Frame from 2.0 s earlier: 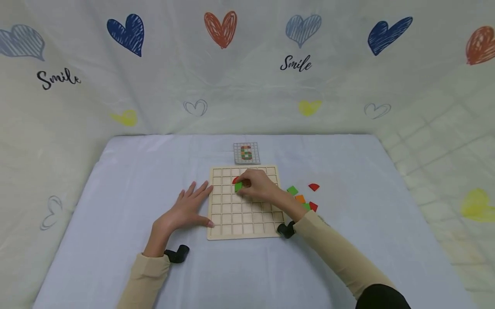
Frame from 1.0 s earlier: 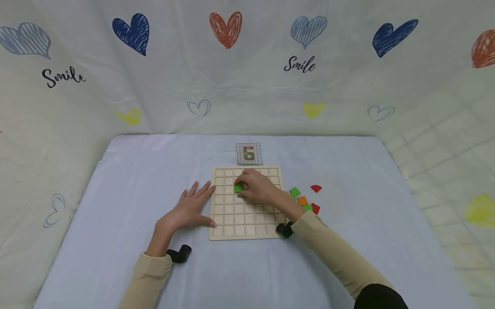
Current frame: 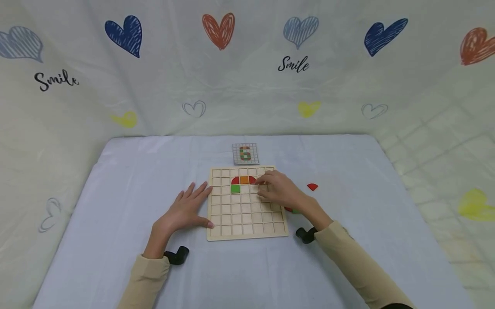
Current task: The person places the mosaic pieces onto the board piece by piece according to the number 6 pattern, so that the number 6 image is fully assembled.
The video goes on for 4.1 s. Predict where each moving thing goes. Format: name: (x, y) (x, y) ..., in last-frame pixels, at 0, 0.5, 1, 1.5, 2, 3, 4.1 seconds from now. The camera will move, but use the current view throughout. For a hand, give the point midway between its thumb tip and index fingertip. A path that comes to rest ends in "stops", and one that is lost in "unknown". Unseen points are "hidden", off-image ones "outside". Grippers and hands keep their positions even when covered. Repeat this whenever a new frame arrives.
orange square tile: hidden hidden hidden (298, 199) (298, 199) (294, 196) (275, 196)
right hand: (263, 191) (282, 188) (300, 195) (306, 200) (304, 202) (298, 199) (282, 198)

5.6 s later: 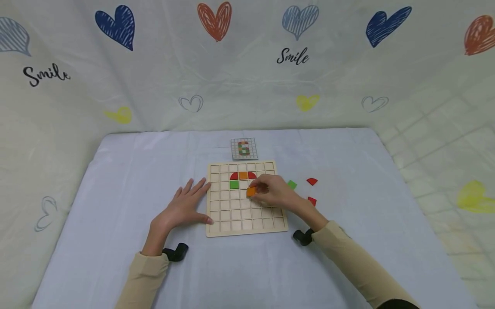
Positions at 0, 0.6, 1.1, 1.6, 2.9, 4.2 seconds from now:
orange square tile: (251, 192) (240, 194) (235, 194) stops
right hand: (258, 194) (246, 196) (241, 196) (241, 197) (250, 195) (287, 196)

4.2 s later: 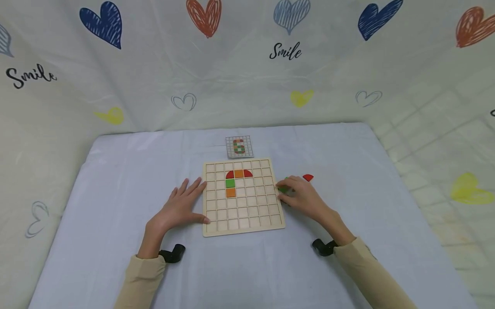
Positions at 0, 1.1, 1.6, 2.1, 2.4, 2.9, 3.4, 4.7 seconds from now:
green square tile: (282, 189) (283, 187) (286, 188) (287, 188) (288, 189) (286, 188) (280, 187) (258, 189)
right hand: (283, 193) (288, 190) (292, 191) (289, 191) (291, 192) (291, 191) (285, 191) (264, 191)

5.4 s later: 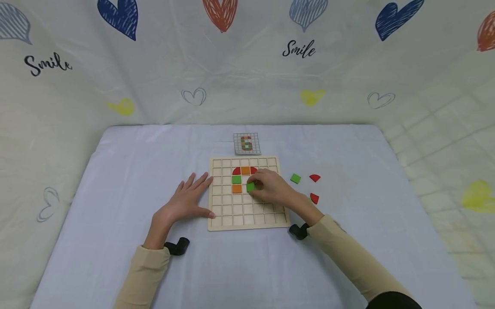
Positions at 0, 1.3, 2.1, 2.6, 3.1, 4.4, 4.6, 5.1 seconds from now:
right hand: (255, 190) (250, 192) (258, 190) (275, 189) (294, 191) (310, 199) (313, 201) (320, 204)

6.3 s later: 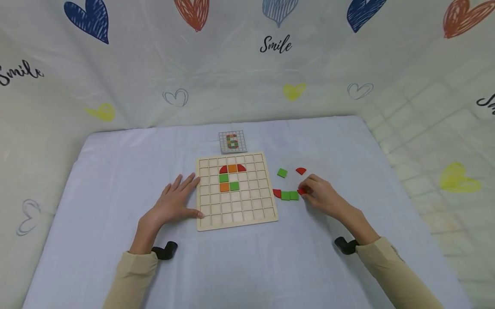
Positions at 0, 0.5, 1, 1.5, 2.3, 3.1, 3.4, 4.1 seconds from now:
red quarter-circle tile: (302, 191) (301, 192) (297, 187) (292, 184) (275, 188) (266, 183) (260, 183) (251, 183)
right hand: (308, 193) (307, 194) (301, 191) (293, 188) (281, 186) (270, 187) (264, 184) (255, 182)

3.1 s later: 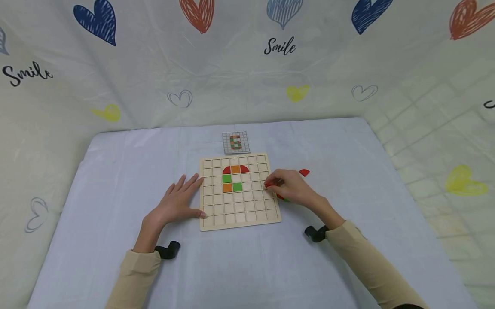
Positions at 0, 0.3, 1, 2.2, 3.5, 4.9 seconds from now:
red quarter-circle tile: (269, 185) (262, 184) (254, 184) (246, 186) stops
right hand: (273, 188) (266, 186) (258, 183) (251, 186) (271, 183) (290, 175)

